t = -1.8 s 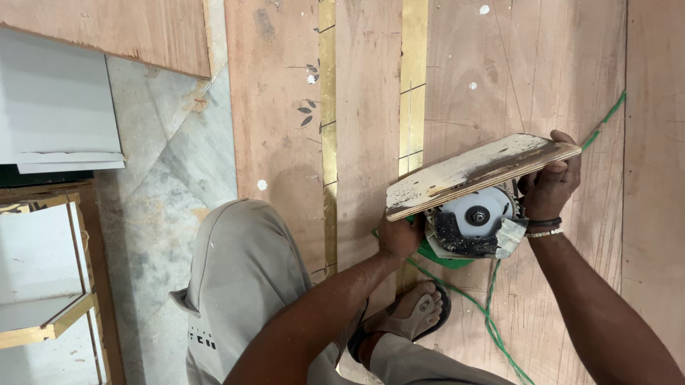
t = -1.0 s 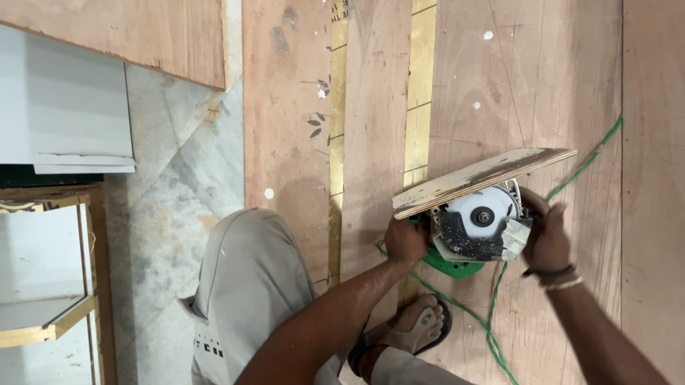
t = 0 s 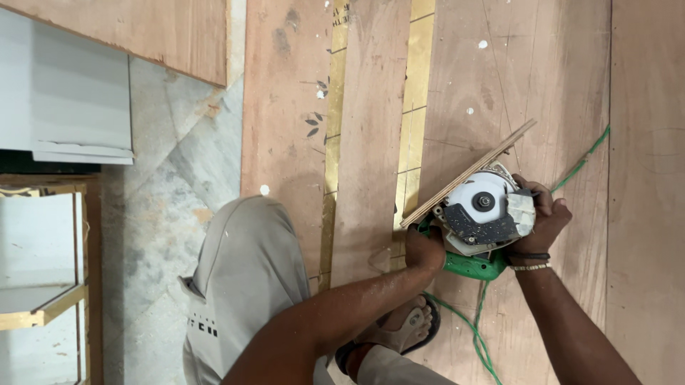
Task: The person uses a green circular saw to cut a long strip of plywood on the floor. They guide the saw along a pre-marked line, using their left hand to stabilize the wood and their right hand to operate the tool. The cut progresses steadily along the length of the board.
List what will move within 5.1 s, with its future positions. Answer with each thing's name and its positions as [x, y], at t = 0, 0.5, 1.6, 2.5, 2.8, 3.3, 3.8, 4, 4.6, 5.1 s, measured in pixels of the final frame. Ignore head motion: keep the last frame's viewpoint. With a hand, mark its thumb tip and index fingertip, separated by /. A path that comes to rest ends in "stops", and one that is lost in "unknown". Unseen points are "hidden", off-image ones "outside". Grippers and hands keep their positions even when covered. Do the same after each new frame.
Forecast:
green circular saw with wooden base plate: [479, 212] [461, 207] [488, 221] [442, 189] [439, 189] [440, 188] [439, 181] [443, 179] [438, 168] [437, 157]
left hand: [436, 225]/[425, 223] [432, 228]/[433, 233] [494, 186]/[454, 166] [358, 130]/[338, 115] [357, 130]/[339, 116] [356, 130]/[337, 115] [357, 131]/[338, 117] stops
right hand: [567, 199]/[524, 183] [563, 222]/[527, 215] [478, 245]/[478, 225] [477, 217]/[448, 206] [469, 227]/[440, 221] [474, 233]/[441, 228] [475, 229]/[443, 226] [480, 227]/[446, 225] [478, 215]/[444, 210] [484, 200]/[449, 195]

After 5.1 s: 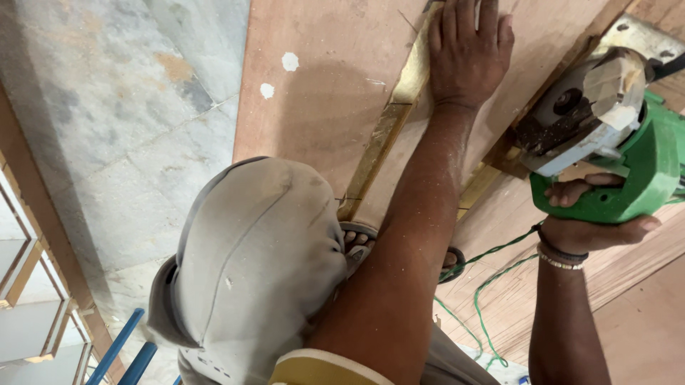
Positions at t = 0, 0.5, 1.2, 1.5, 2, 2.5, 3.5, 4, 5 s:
green circular saw with wooden base plate: [610, 126] [626, 102] [631, 87] [646, 95] [642, 96] outside outside outside outside
left hand: [507, 16]/outside [508, 20]/outside [508, 18]/outside [510, 20]/outside [523, 15]/outside outside outside outside outside
right hand: [655, 239]/[586, 189] outside/[616, 164] outside/[654, 121] outside/[669, 108] outside outside outside outside outside

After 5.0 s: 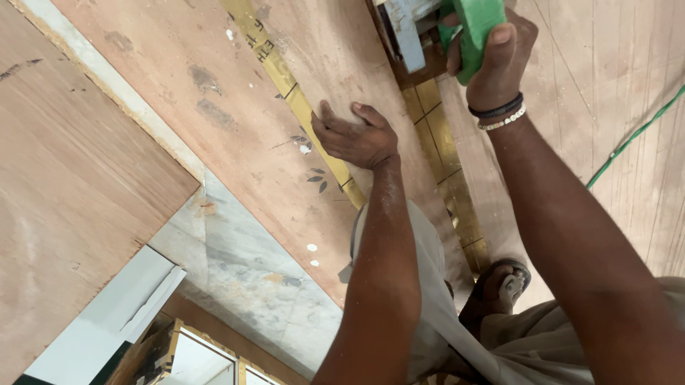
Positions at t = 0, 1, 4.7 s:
green circular saw with wooden base plate: [444, 30] outside outside
left hand: [353, 103]/[321, 104] [354, 100]/[320, 101] [346, 80]/[302, 82]
right hand: [506, 41]/[451, 27] outside outside

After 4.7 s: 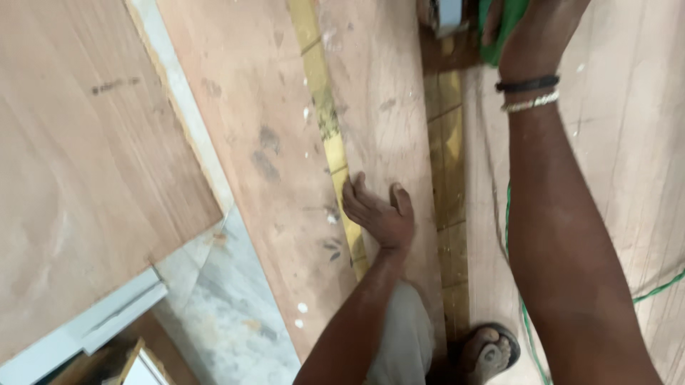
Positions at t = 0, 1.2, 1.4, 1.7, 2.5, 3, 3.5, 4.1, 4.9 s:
green circular saw with wooden base plate: [471, 24] outside outside outside outside outside outside outside outside
left hand: [396, 184]/[358, 175] [367, 30]/[328, 33] [367, 29]/[326, 35] [367, 29]/[327, 32] [367, 30]/[327, 34] [366, 29]/[326, 34] [367, 29]/[327, 34] [368, 30]/[327, 36] [362, 11]/[323, 21]

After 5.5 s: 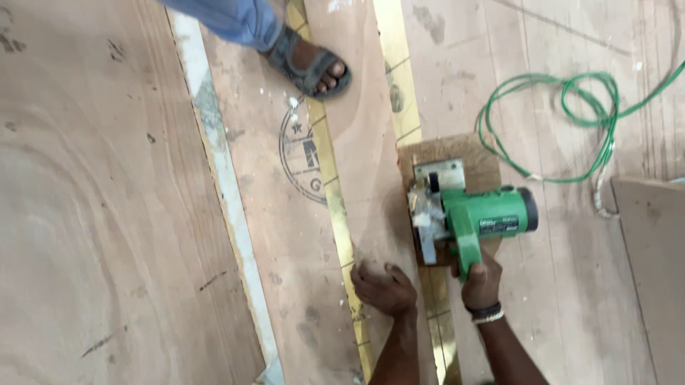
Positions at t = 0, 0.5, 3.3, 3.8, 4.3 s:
green circular saw with wooden base plate: [462, 212] [464, 203] hidden hidden [469, 226]
right hand: [481, 263]/[454, 248] [483, 257]/[457, 256] [509, 351]/[509, 354] [478, 298]/[484, 301] [451, 247]/[453, 240]

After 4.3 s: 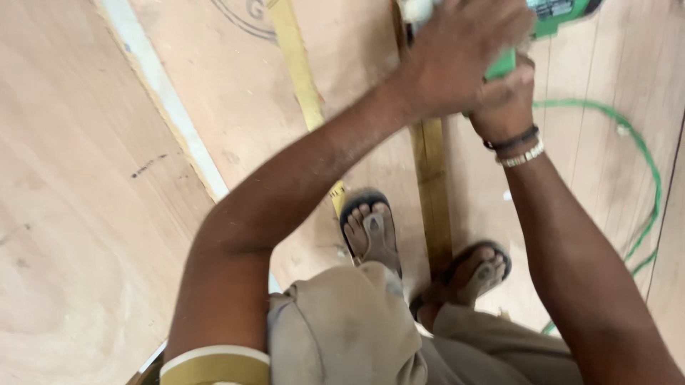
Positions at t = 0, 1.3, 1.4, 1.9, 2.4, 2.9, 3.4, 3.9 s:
green circular saw with wooden base plate: [495, 27] outside outside outside outside [462, 35] [444, 50] [441, 45]
left hand: [524, 64]/[518, 12] [527, 57]/[520, 7] [528, 55]/[520, 7] [529, 46]/outside [531, 40]/outside [397, 161]/[365, 77] [398, 167]/[368, 77] [399, 166]/[376, 79]
right hand: [460, 72]/[463, 62] [454, 64]/[464, 37] [454, 62]/[464, 37] [454, 52]/[464, 26] [455, 47]/[462, 31] [461, 44]/[460, 36] [458, 36]/[461, 43] [456, 28]/[456, 40]

